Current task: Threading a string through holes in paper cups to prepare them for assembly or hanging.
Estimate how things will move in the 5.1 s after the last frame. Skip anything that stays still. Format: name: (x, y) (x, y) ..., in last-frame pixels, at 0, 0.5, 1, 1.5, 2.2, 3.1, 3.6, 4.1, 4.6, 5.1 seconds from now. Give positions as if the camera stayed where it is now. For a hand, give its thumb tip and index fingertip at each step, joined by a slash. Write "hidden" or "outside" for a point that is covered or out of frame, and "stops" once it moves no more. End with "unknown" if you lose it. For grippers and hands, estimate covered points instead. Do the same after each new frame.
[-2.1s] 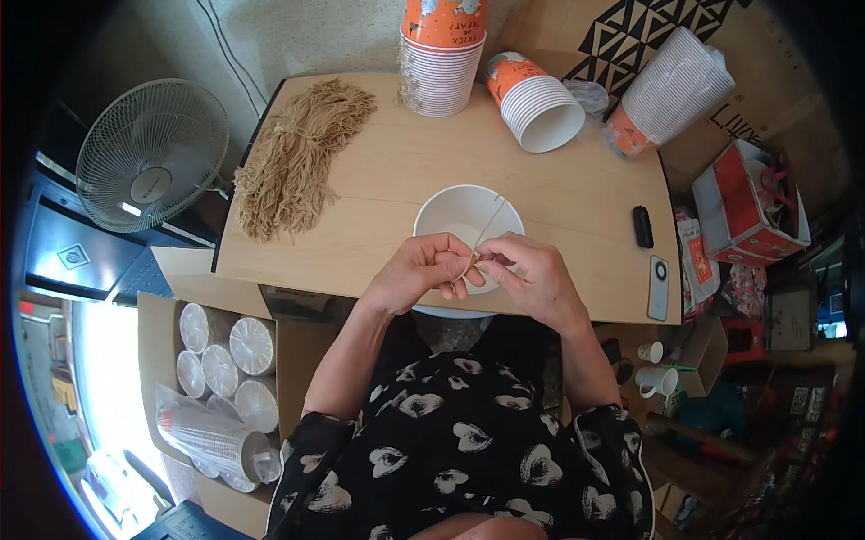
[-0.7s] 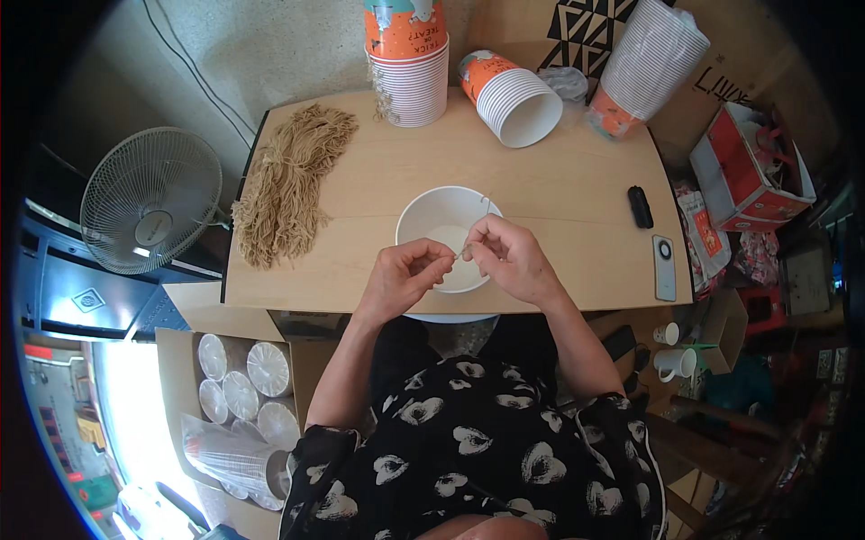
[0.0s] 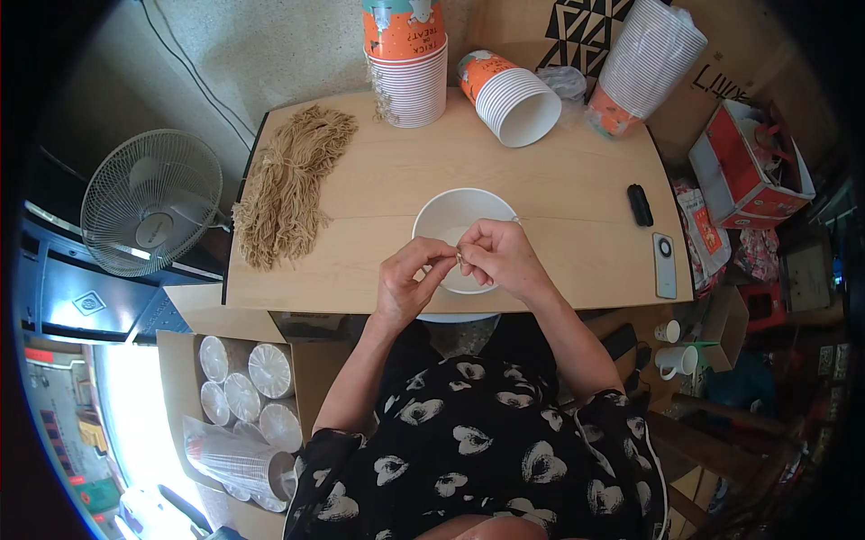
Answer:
orange paper cup with white inside: (464, 229) (465, 228) (466, 230) (467, 236) (467, 236) (467, 236) (467, 236) (474, 245) (474, 252) (473, 252)
piece of jute string: (459, 252) (459, 255) (459, 256) (465, 249) (462, 256) (473, 258) (465, 265) (469, 265) (471, 271) (480, 264)
left hand: (450, 263)/(450, 252) (451, 265)/(450, 259) (447, 265)/(454, 257) (441, 254)/(443, 253) (450, 261)/(452, 253) (457, 266)/(459, 259) (459, 271)/(456, 263) (459, 272)/(457, 258) (451, 280)/(455, 247) (455, 280)/(459, 235)
right hand: (463, 250)/(463, 254) (461, 252)/(463, 256) (462, 254)/(462, 258) (486, 239)/(485, 230) (466, 261)/(470, 257) (482, 239)/(476, 236) (470, 263)/(463, 261) (474, 265)/(473, 267) (475, 269)/(475, 270) (482, 262)/(484, 266)

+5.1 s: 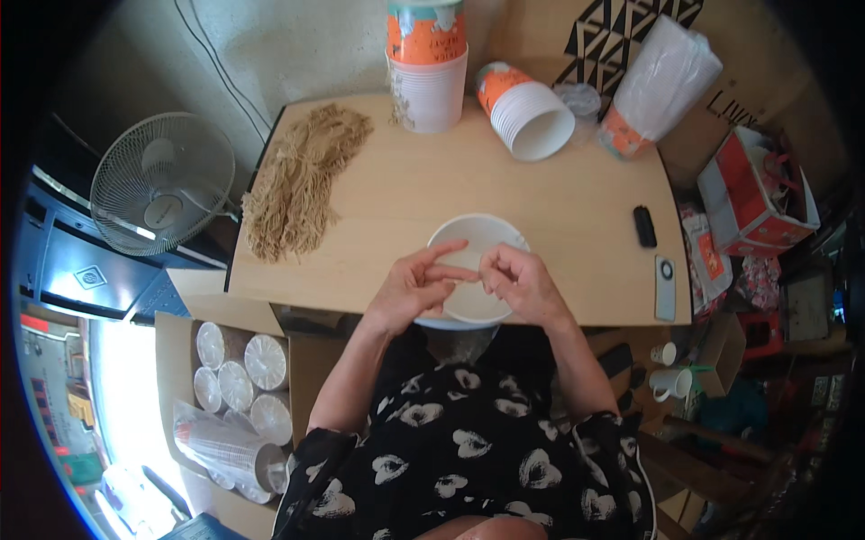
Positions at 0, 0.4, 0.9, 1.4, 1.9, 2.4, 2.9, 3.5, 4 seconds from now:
orange paper cup with white inside: (476, 263) (471, 263) (472, 258) (512, 227) outside (426, 2) (432, 7) (438, 24) (422, 31)
piece of jute string: (481, 275) (485, 287) (502, 277) (482, 251) hidden hidden hidden hidden hidden
left hand: (456, 289)/(463, 245) (471, 292)/(475, 284) (445, 303)/(445, 296) (464, 256)/(490, 252) outside (396, 24)/(397, 30) outside (442, 19)/(434, 9) (529, 123)/(532, 110)
right hand: (484, 274)/(485, 278) (494, 286)/(499, 284) (558, 257)/(556, 259) (569, 264)/(566, 257) (570, 289)/(569, 286) stops

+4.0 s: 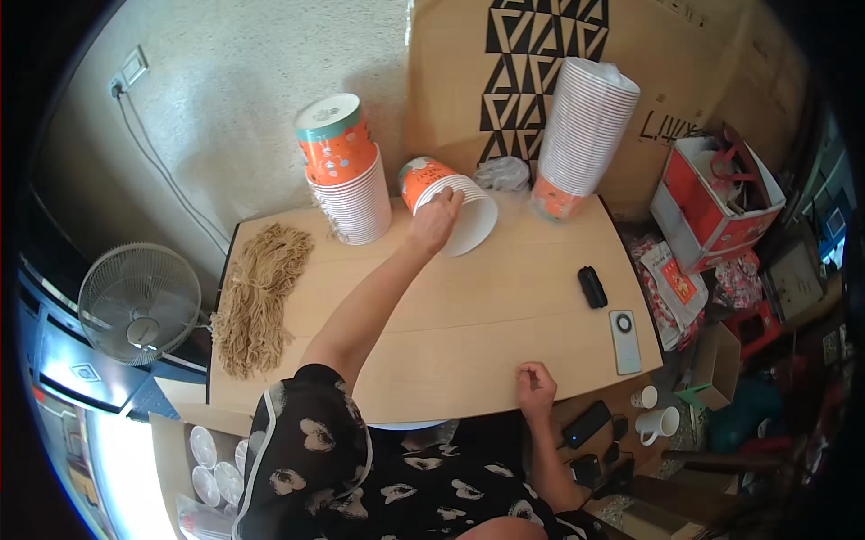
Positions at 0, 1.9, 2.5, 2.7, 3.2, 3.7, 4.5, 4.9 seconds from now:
orange paper cup with white inside: (465, 223) (384, 341) stops
piece of jute string: hidden hidden (298, 364) (380, 411) (421, 433) (417, 414) (425, 416) (444, 398)
short stack of nested orange paper cups: (441, 196) (488, 201) stops
left hand: (455, 215)/(455, 202) (271, 324)/(266, 324) (327, 373)/(325, 373) (372, 408)/(370, 404) (414, 447)/(408, 447) (410, 428)/(409, 422) (390, 410)/(391, 403) (375, 384)/(376, 376)
right hand: (524, 372)/(521, 370) (439, 387)/(432, 382) (410, 410)/(404, 406) (396, 409)/(389, 408) (423, 392)/(416, 402) (426, 399)/(423, 405) (430, 423)/(435, 421) (452, 400)/(455, 400)

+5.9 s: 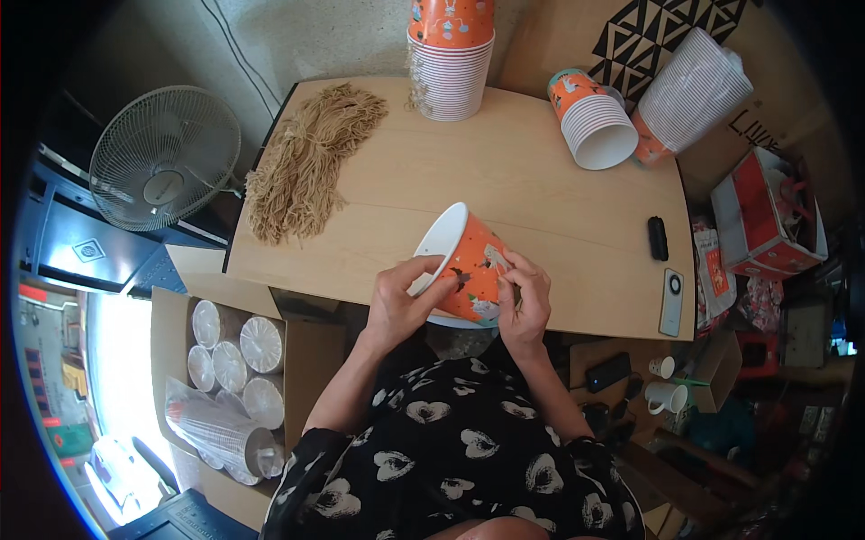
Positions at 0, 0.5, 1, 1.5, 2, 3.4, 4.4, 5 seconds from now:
orange paper cup with white inside: (462, 265) (454, 249) (443, 244) (439, 241) (449, 238) (434, 229) stops
piece of jute string: (501, 277) (479, 270) (474, 274) (485, 284) (492, 276) (538, 278) (535, 277) (517, 270)
left hand: (453, 286)/(449, 262) (455, 274)/(454, 264) (464, 284)/(462, 274) (475, 292)/(484, 277) (480, 288)/(485, 275) (529, 273)/(523, 286) (520, 281)/(523, 282) (506, 276)/(512, 265)
right hand: (508, 276)/(512, 274) (484, 279)/(485, 279) (482, 278)/(482, 277) (492, 281)/(491, 272) (498, 272)/(497, 267) (555, 272)/(547, 266) (545, 271)/(544, 274) (522, 266)/(523, 272)

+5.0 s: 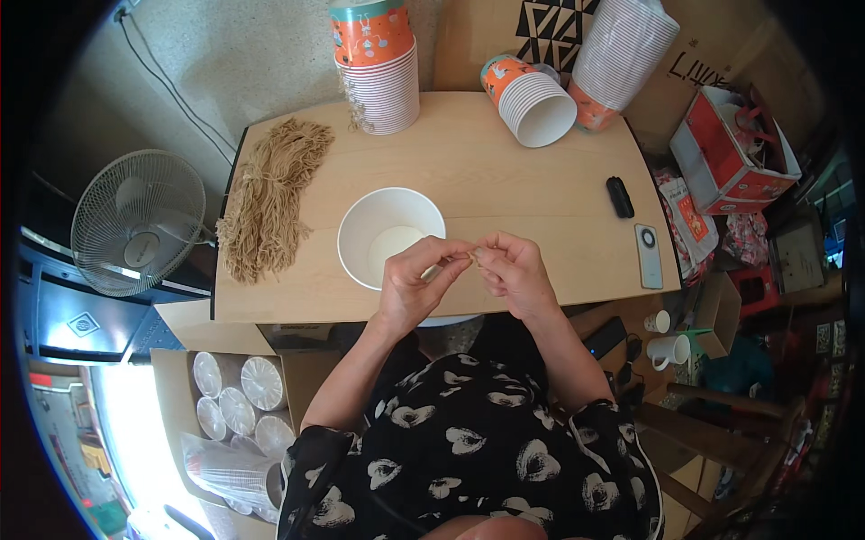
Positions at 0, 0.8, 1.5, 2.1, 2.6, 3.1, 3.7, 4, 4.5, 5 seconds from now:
piece of jute string: (473, 255) (450, 246) (457, 257) (457, 254) (457, 257) (465, 259) (468, 262) (464, 261) (464, 275) (465, 272)
left hand: (464, 264)/(466, 252) (446, 254)/(447, 250) (447, 255)/(449, 251) (446, 257)/(451, 247) (448, 260)/(450, 255) (457, 268)/(457, 258) (455, 268)/(459, 263) (455, 268)/(456, 262) (457, 282)/(452, 278) (453, 278)/(446, 277)
right hand: (478, 251)/(480, 256) (473, 254)/(474, 247) (460, 262)/(466, 256) (463, 263)/(467, 256) (464, 265)/(467, 259) (469, 259)/(468, 260) (481, 245)/(472, 249) (469, 261)/(462, 258) (465, 277)/(466, 274) (477, 262)/(468, 265)

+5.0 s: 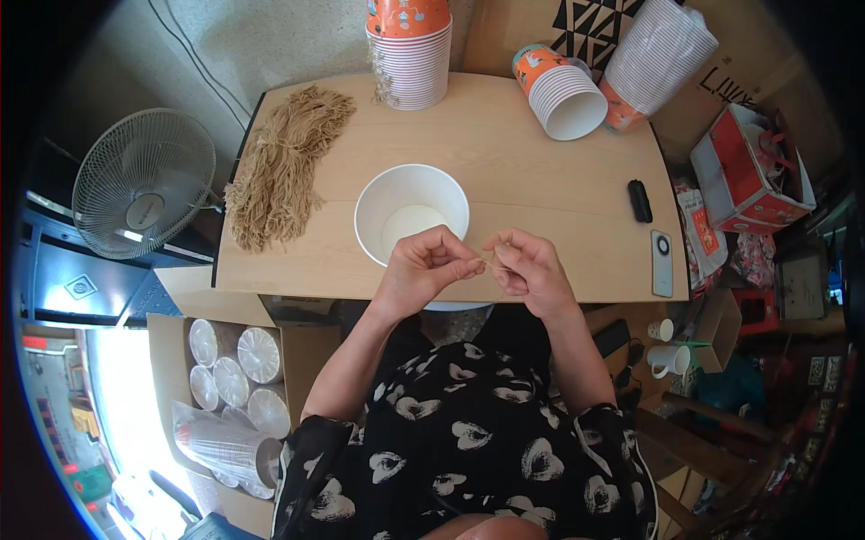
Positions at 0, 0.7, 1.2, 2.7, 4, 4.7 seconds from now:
orange paper cup with white inside: (411, 216) (411, 216) (411, 216) (411, 216) (411, 216) (371, 209)
piece of jute string: (487, 259) (487, 255) (497, 266) (517, 276) (469, 283) (409, 219)
left hand: (474, 264)/(467, 262) (468, 258)/(473, 240) (474, 271)/(487, 260) (510, 283)/(508, 261) (431, 299)/(430, 293) (377, 231)/(374, 221)
right hand: (500, 249)/(490, 252) (493, 247)/(491, 251) (509, 266)/(512, 266) (556, 233)/(549, 233) (485, 286)/(489, 288) (427, 226)/(429, 225)

